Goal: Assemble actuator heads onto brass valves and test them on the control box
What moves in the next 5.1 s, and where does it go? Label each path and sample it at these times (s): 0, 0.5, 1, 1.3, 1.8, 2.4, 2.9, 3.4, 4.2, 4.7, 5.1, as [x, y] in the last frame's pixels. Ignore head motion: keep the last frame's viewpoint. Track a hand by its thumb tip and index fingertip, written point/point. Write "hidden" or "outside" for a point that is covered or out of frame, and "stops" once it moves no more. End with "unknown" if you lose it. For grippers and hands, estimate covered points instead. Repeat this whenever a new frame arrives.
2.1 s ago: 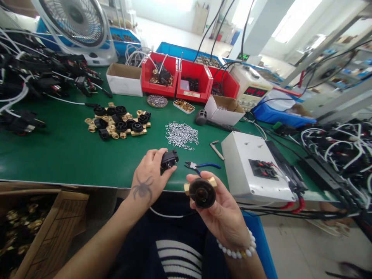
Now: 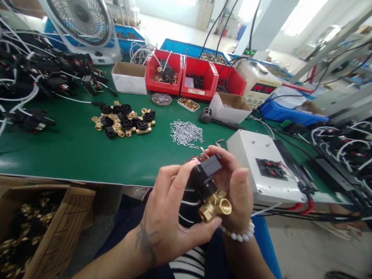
black actuator head with white cable: [205, 170] [182, 164] [174, 160] [173, 161] [176, 160] [175, 161] [182, 167] [182, 170] [177, 162] [179, 163] [180, 164]
brass valve with black collar: [214, 204] [190, 182] [182, 175] [181, 176] [183, 175] [182, 179] [189, 191] [190, 195] [182, 180] [184, 181] [185, 183]
silver wire retaining clip: hidden hidden hidden hidden hidden [196, 149] [186, 173] [182, 178] [181, 167] stops
blue-handled cutting pliers: [198, 167] [198, 167] [198, 167] [198, 167] [198, 167] [198, 167] [198, 167] [198, 167] [198, 167] [296, 146] [290, 143]
left hand: [209, 208]/[196, 159] [191, 185]/[179, 158] [182, 178]/[170, 154] [181, 179]/[170, 154] [183, 180]/[171, 154] [183, 183]/[169, 152] [190, 193]/[176, 155] [191, 196]/[179, 158] [183, 182]/[175, 152] [184, 185]/[176, 154] [185, 187]/[180, 155]
right hand: [244, 166]/[208, 147] [202, 150]/[203, 144] [194, 147]/[190, 146] [198, 147]/[195, 146] [197, 141]/[195, 139] [201, 146]/[197, 147] [193, 167]/[192, 173] [190, 170]/[189, 180] [196, 190]/[208, 165] [259, 156]/[262, 146] [244, 152]/[250, 143]

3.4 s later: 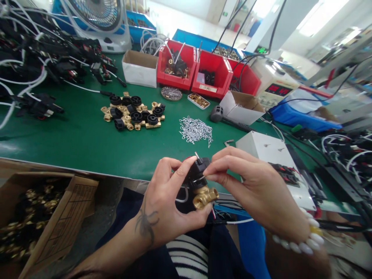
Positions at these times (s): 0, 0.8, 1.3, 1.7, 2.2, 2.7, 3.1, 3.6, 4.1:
black actuator head with white cable: [197, 170] [189, 161] [191, 162] [193, 163] [193, 165] [195, 165] [197, 168] stops
brass valve with black collar: [204, 196] [193, 179] [195, 181] [196, 183] [196, 184] [198, 184] [200, 188] stops
silver wire retaining clip: [199, 179] [192, 166] [194, 165] [195, 168] [195, 170] [194, 172] [198, 175] stops
blue-handled cutting pliers: [216, 168] [216, 168] [350, 158] [337, 153] [219, 176] [241, 160] [231, 166] [218, 174] [218, 174]
left hand: [204, 197]/[194, 157] [194, 182]/[186, 150] [195, 185]/[188, 152] [196, 187]/[192, 153] [197, 188]/[192, 155] [198, 189]/[194, 156] [199, 192]/[198, 158] [199, 192]/[200, 159] [198, 191]/[196, 157]
right hand: [208, 171]/[207, 182] [203, 190]/[216, 165] [283, 162]/[288, 152] [265, 157]/[274, 148] [229, 178]/[222, 171] [224, 167]/[225, 164] [209, 169]/[208, 171] [228, 126]/[227, 122] unknown

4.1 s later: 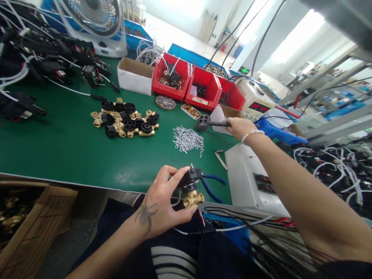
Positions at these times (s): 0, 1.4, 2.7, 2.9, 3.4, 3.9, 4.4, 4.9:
dark gray mallet: hidden [222, 183] [327, 163] [291, 164] [213, 189] [256, 174] [227, 179] [225, 180]

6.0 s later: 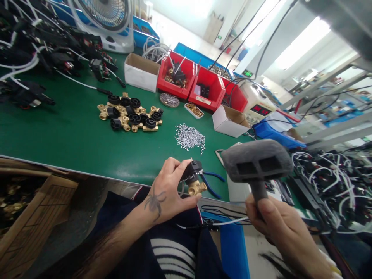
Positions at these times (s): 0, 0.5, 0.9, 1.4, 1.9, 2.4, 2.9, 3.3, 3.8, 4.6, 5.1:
black actuator head with white cable: [191, 170] [191, 171] [193, 172] [217, 180] [228, 185] [212, 181] [215, 184] [219, 189] [221, 188] [218, 186] [218, 185]
brass valve with black collar: [196, 188] [196, 186] [199, 190] [220, 212] [231, 221] [220, 211] [220, 220] [223, 226] [227, 227] [224, 223] [223, 220]
silver wire retaining clip: [191, 178] [191, 178] [195, 180] [218, 196] [230, 205] [215, 199] [214, 204] [218, 209] [220, 207] [218, 204] [218, 201]
dark gray mallet: [257, 167] [229, 119] [214, 124] [216, 128] stops
left hand: [196, 191]/[193, 161] [196, 191]/[192, 160] [197, 194]/[195, 170] [226, 224]/[219, 192] [218, 199]/[224, 204] [219, 179]/[211, 171] [217, 179]/[208, 173] [221, 184]/[211, 176] [224, 181]/[219, 181] [210, 174]/[220, 179] [211, 172]/[219, 176]
right hand: [240, 196]/[245, 219] [240, 140]/[244, 147] [228, 126]/[228, 126] [225, 197]/[215, 161] [237, 202]/[232, 177] [234, 193]/[219, 168] [245, 151]/[245, 151] [248, 148]/[246, 151] stops

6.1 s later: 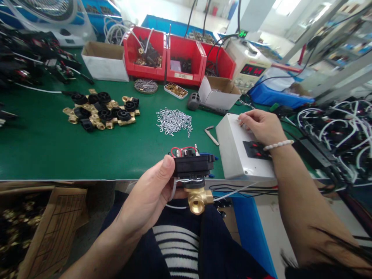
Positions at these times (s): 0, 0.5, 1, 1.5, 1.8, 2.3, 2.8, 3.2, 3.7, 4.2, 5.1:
black actuator head with white cable: [192, 164] [187, 160] [186, 165] [186, 164] [183, 162] [183, 164] [185, 165] [184, 157] [181, 161] [163, 164] [146, 176]
brass valve with black collar: [198, 199] [181, 193] [179, 196] [178, 196] [178, 195] [176, 196] [176, 194] [184, 190] [176, 193] [165, 199] [148, 218]
silver wire retaining clip: [191, 181] hidden hidden hidden hidden [175, 190] [176, 190] [174, 173] hidden hidden hidden
left hand: [174, 152]/[198, 157] [168, 155]/[195, 156] [164, 158]/[193, 161] [164, 156]/[190, 158] [160, 154]/[183, 152] [157, 155]/[169, 144] [164, 163]/[162, 145] [163, 148]/[180, 143] [159, 151]/[175, 147] [165, 159]/[183, 158] [170, 150]/[174, 172]

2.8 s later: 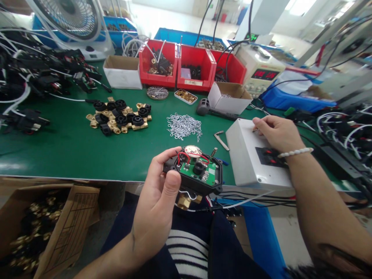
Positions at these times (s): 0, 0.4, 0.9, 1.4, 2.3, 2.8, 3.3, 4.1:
black actuator head with white cable: [196, 170] [195, 162] [192, 166] [175, 168] [160, 180] hidden hidden [196, 163]
brass valve with black collar: [188, 199] [195, 195] [187, 197] [177, 203] [162, 221] hidden hidden [206, 193]
silver wire retaining clip: [188, 195] [185, 177] hidden hidden hidden hidden hidden [199, 179]
left hand: [177, 168]/[174, 150] [175, 153]/[191, 148] [171, 156]/[187, 152] [176, 163]/[195, 163] [182, 155]/[187, 177] unknown

